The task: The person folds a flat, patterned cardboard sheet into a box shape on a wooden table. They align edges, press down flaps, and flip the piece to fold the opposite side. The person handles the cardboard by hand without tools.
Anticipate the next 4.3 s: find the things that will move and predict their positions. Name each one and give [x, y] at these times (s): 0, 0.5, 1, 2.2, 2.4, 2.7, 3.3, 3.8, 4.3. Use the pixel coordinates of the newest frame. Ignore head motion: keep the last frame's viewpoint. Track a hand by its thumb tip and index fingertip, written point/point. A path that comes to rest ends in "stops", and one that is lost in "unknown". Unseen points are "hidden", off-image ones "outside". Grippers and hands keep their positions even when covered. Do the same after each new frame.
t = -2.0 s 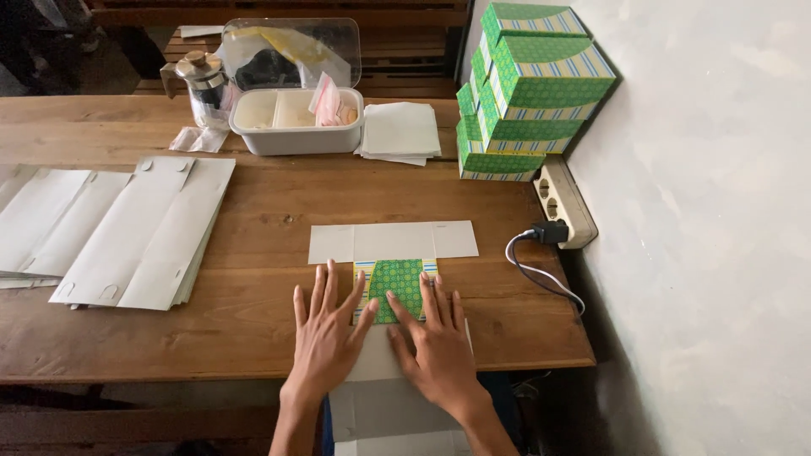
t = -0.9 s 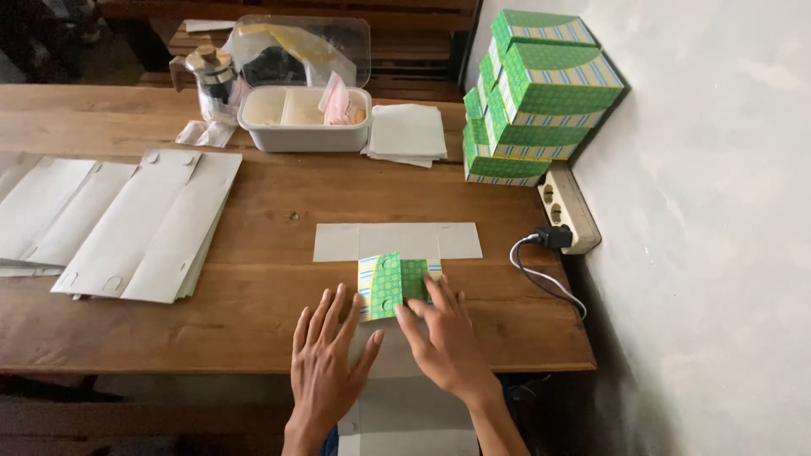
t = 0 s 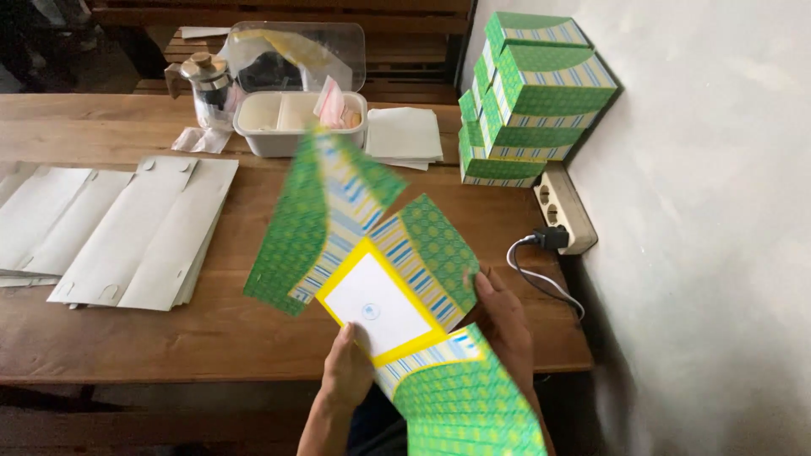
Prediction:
green patterned cardboard box blank: [393, 310] [400, 310] [403, 325] [403, 330] stops
left hand: [348, 326]/[370, 304] [337, 295]/[327, 280] [376, 312]/[327, 267] [443, 358]/[412, 293] [440, 361]/[417, 294] [442, 358]/[431, 297] stops
right hand: [478, 285]/[458, 271] [493, 284]/[485, 294] [482, 302]/[497, 330] [448, 334]/[440, 321] [449, 332]/[440, 323] [443, 335]/[438, 303] [437, 297]/[433, 264] [444, 331]/[438, 296] [444, 338]/[441, 303]

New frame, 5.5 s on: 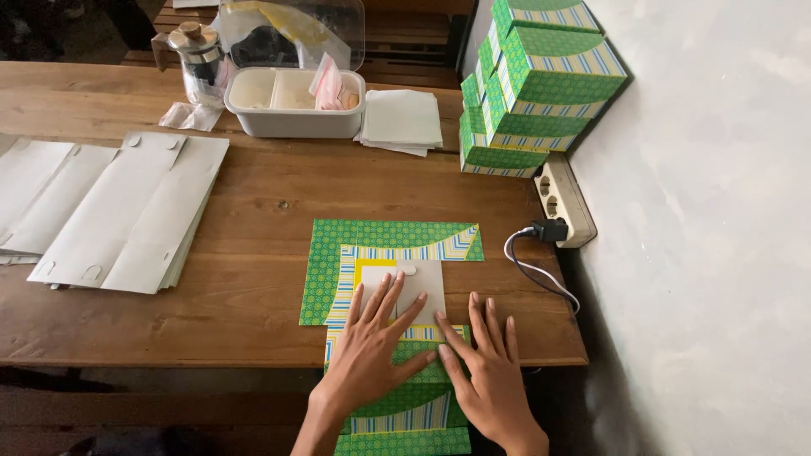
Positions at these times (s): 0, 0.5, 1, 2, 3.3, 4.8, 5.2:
left hand: [437, 353]/[427, 294] [436, 354]/[427, 294] [437, 355]/[429, 291] [437, 355]/[428, 293] [435, 354]/[427, 295] [332, 266]/[308, 245] [346, 254]/[335, 213]
right hand: [442, 350]/[436, 311] [436, 315]/[432, 282] [432, 288]/[431, 254] [434, 310]/[430, 278] [435, 331]/[433, 295] [391, 318]/[410, 273] [391, 319]/[409, 272]

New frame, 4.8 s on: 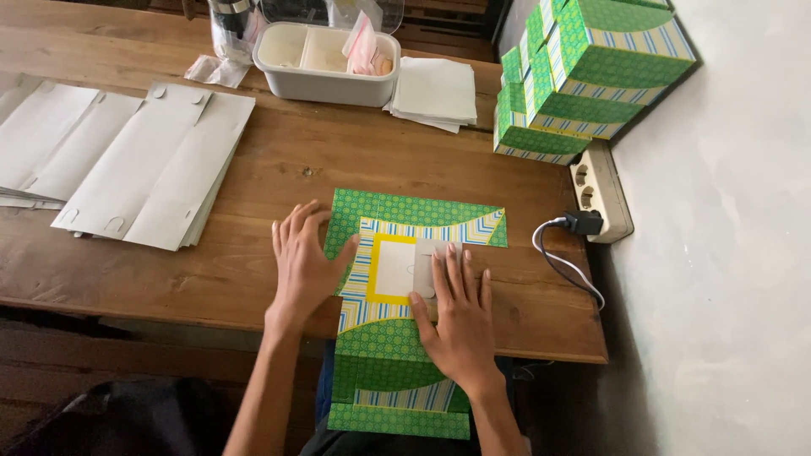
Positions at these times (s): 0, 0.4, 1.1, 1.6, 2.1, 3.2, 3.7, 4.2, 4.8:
green patterned cardboard box blank: [405, 301] [404, 300] [411, 300] [414, 301] [413, 301] [424, 302] stops
left hand: [354, 238]/[331, 215] [369, 228]/[360, 184] [369, 190]/[356, 206] [372, 213]/[373, 216] [366, 201]/[371, 207] [412, 327]/[410, 286] [407, 327]/[398, 277] [413, 278]/[398, 230] [407, 340]/[395, 288]
right hand: [411, 298]/[434, 253] [412, 298]/[433, 252] [423, 298]/[449, 252] [425, 299]/[449, 252] [425, 298]/[451, 252] [429, 309]/[420, 266] [415, 308]/[420, 267] stops

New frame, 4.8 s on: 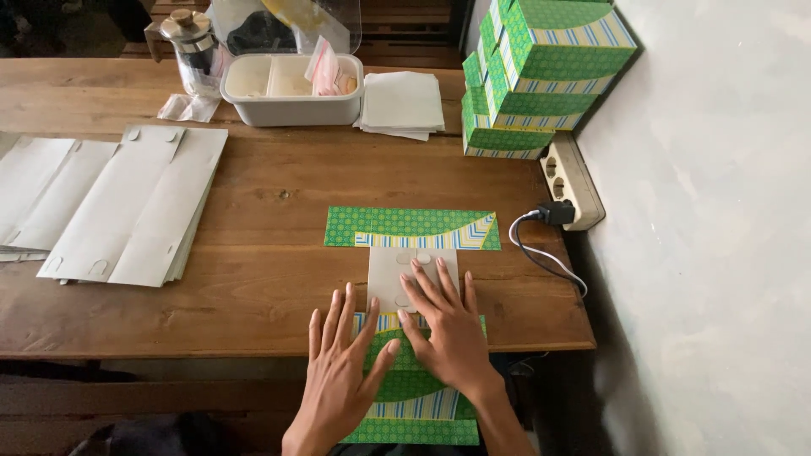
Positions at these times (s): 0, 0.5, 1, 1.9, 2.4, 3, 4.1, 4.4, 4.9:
left hand: [394, 348]/[378, 298] [391, 298]/[375, 255] [394, 308]/[374, 261] [389, 288]/[376, 245] [386, 335]/[374, 285] [389, 292]/[374, 249] [387, 341]/[379, 293] [388, 306]/[377, 263] [391, 297]/[377, 254]

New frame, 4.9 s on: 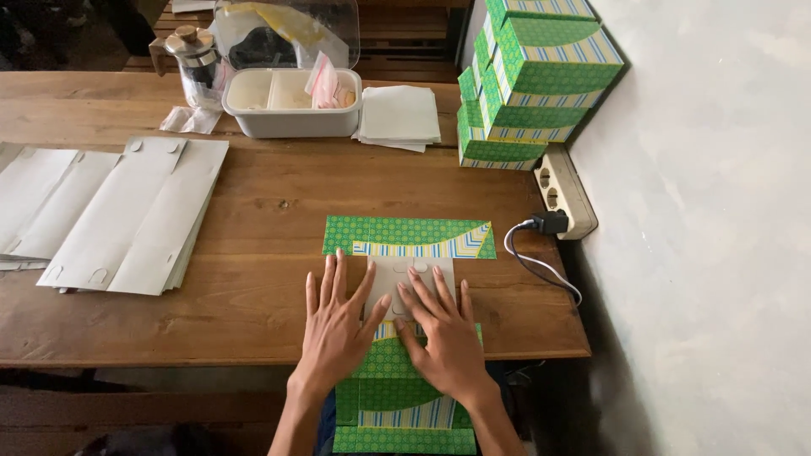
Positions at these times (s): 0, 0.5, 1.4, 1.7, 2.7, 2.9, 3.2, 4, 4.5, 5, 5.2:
green patterned cardboard box blank: [407, 320] [406, 321] [407, 320] [407, 319] [402, 316] [421, 299] [435, 288] [404, 309] [358, 303] [351, 287] [351, 287]
left hand: [387, 304]/[373, 262] [380, 350]/[372, 302] [384, 299]/[372, 258] [390, 332]/[362, 282] [325, 334]/[332, 280] [343, 316]/[370, 281] [369, 311]/[372, 293] [374, 298]/[371, 266] [326, 232]/[317, 238] [376, 245]/[370, 198] [407, 326]/[397, 247]
right hand: [395, 323]/[396, 284] [396, 322]/[398, 283] [396, 322]/[398, 284] [398, 316]/[413, 276] [481, 268]/[464, 269] [495, 263]/[483, 251] [517, 278]/[510, 266] [442, 286]/[442, 291] [434, 344]/[433, 358] [444, 358]/[438, 361] [476, 342]/[486, 314]

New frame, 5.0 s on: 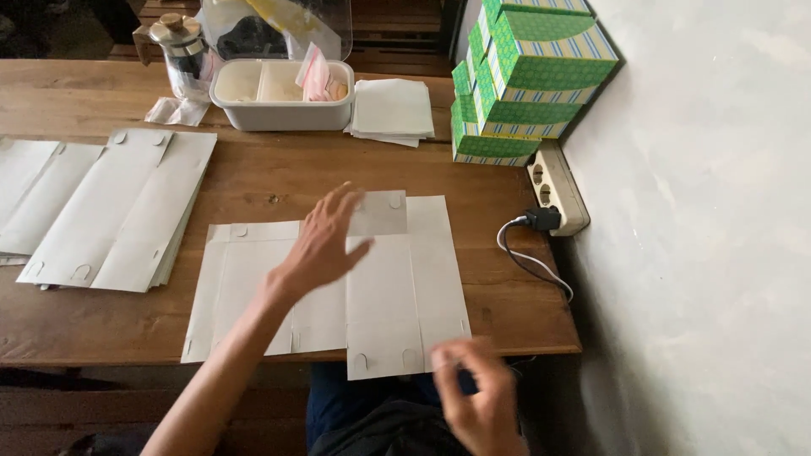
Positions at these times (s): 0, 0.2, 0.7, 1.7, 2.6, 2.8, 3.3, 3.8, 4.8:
green patterned cardboard box blank: [342, 285] [342, 286] [342, 290] [331, 291] stops
left hand: [368, 242]/[362, 195] [400, 325]/[389, 246] [414, 353]/[398, 262] [412, 314]/[403, 262] stops
right hand: [437, 358]/[431, 360] [468, 341]/[479, 313] [460, 343]/[457, 311] [418, 360]/[414, 321] [408, 267]/[416, 238] [411, 291]/[418, 255] [423, 364]/[420, 320] [416, 318]/[418, 278] [417, 334]/[415, 292]

